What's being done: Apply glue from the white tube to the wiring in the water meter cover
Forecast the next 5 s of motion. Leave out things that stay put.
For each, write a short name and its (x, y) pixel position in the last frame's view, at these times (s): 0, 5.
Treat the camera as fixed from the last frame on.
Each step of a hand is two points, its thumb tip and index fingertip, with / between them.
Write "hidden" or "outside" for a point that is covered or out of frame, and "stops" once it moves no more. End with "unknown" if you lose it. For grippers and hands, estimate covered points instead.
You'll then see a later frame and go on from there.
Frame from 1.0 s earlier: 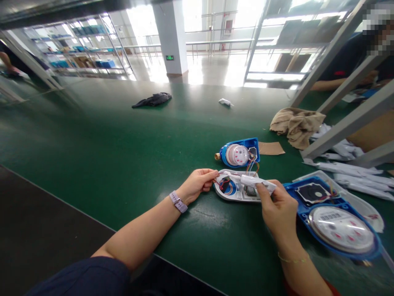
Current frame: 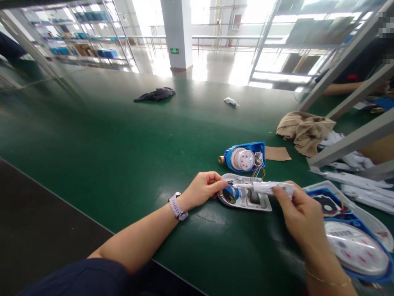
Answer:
left hand: (229, 182)/(224, 188) (229, 205)/(227, 212)

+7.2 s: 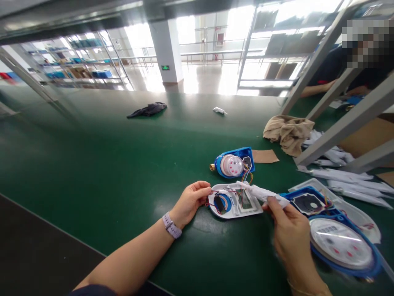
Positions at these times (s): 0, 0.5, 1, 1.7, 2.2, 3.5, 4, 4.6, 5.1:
white glue tube: (265, 195) (283, 192) (288, 191) (288, 195) hidden (350, 200) (336, 196) (316, 201) (305, 209)
blue water meter body: (234, 164) (235, 164) (210, 172) (199, 121) (197, 117) stops
white meter cover with wiring: (235, 201) (235, 201) (232, 199) (216, 131) (215, 120) stops
blue water meter body: (332, 234) (332, 234) (332, 234) (332, 234) (332, 234) (232, 180) stops
white meter cover with wiring: (348, 210) (348, 210) (348, 210) (348, 210) (348, 210) (269, 201) (253, 197) (245, 224) (247, 225)
left hand: (214, 190)/(210, 188) (232, 154)/(228, 151) (205, 165)/(208, 173) (194, 122)/(196, 123) (200, 135)/(199, 134) (230, 159)/(224, 153) (279, 260)/(281, 228) (231, 226)/(220, 210) (229, 228)/(218, 212)
right hand: (267, 197)/(267, 199) (286, 201)/(278, 198) (287, 202)/(279, 195) (289, 204)/(280, 201) unknown

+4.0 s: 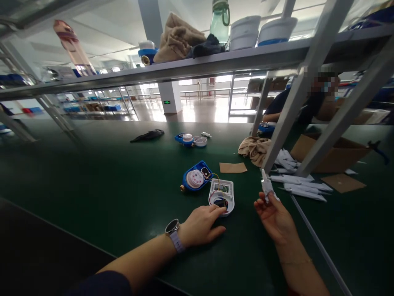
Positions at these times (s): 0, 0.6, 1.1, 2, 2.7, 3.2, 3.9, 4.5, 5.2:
white glue tube: (267, 187) (251, 189) (244, 195) (226, 207) (225, 207) (225, 205) (224, 205) (227, 206) (228, 206)
white meter cover with wiring: (222, 197) (213, 215) (213, 214) (210, 212) stops
left hand: (227, 231)/(232, 211) (199, 214)/(194, 204) (199, 216)/(193, 207) (201, 204)/(198, 206) (202, 206)/(198, 208) (202, 204)/(198, 208) (199, 199)/(198, 211) (200, 200)/(198, 211) (204, 208)/(199, 210)
right hand: (267, 191)/(267, 192) (251, 192)/(250, 192) (241, 196)/(241, 201) (227, 208)/(223, 208) (225, 208)/(222, 209) (225, 206)/(223, 208) (224, 205)/(223, 210) (226, 206)/(226, 213) (229, 205)/(228, 211)

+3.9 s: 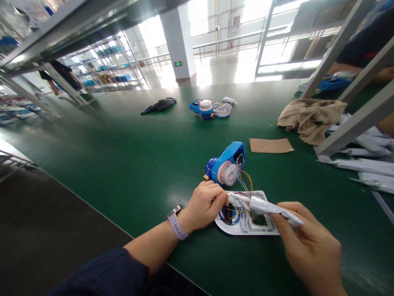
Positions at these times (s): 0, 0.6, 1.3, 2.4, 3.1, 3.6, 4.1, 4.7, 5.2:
white glue tube: (271, 209) (275, 210) (280, 211) (283, 213) (288, 210) (289, 208) (285, 208) (287, 208) (285, 205)
left hand: (227, 193)/(225, 207) (230, 195)/(226, 209) (236, 206)/(227, 207) stops
right hand: (272, 211)/(268, 215) (276, 211)/(273, 219) (282, 213)/(278, 219) (287, 214)/(282, 218) (287, 209)/(285, 221) (288, 207)/(284, 213) (286, 207)/(282, 212) (286, 207)/(280, 208) (284, 206)/(278, 205)

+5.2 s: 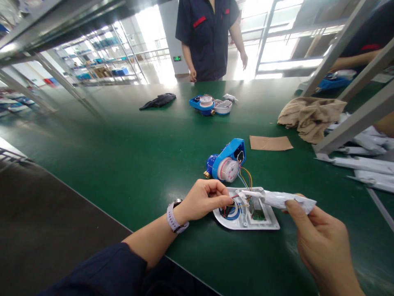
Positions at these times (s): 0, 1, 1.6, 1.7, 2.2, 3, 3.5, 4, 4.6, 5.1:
white glue tube: (284, 201) (279, 217) (272, 216) (271, 214) (262, 213) (264, 212) (274, 203) (277, 201) (271, 202) (276, 202)
left hand: (237, 201)/(228, 201) (235, 196)/(226, 198) (231, 191)/(223, 195) (229, 188)/(222, 194) (229, 184)/(221, 193) stops
right hand: (284, 201)/(277, 200) (277, 217)/(278, 221) (271, 218)/(270, 215) (272, 217)/(271, 216) (264, 214)/(261, 208) (266, 214)/(263, 210) (274, 204)/(274, 205) (278, 202)/(278, 208) (275, 205)/(273, 209) (279, 204)/(277, 209)

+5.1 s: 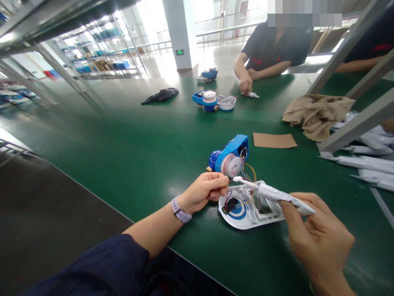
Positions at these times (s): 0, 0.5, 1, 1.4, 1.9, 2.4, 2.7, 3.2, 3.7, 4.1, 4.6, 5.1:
white glue tube: (280, 197) (282, 197) (292, 184) (284, 188) (287, 186) (283, 185) (278, 185) (284, 183) (279, 183) (282, 182) (279, 176) (281, 172)
left hand: (231, 179)/(222, 188) (234, 187)/(227, 190) (230, 194)/(230, 199) (232, 197)/(229, 202) (234, 203)/(231, 207) (236, 205)/(230, 208) (234, 206)/(232, 209) (233, 205)/(233, 208) (232, 204)/(233, 206) (233, 205)/(233, 206) (232, 195)/(229, 196) (230, 185)/(225, 185)
right hand: (283, 199)/(281, 205) (282, 199)/(281, 206) (292, 184)/(297, 190) (282, 190)/(286, 191) (285, 190)/(293, 194) (281, 178)/(291, 192) (276, 177)/(290, 196) (278, 176)/(289, 193) (277, 176)/(288, 195) (280, 177)/(287, 193) (277, 170)/(285, 186) (281, 165)/(288, 182)

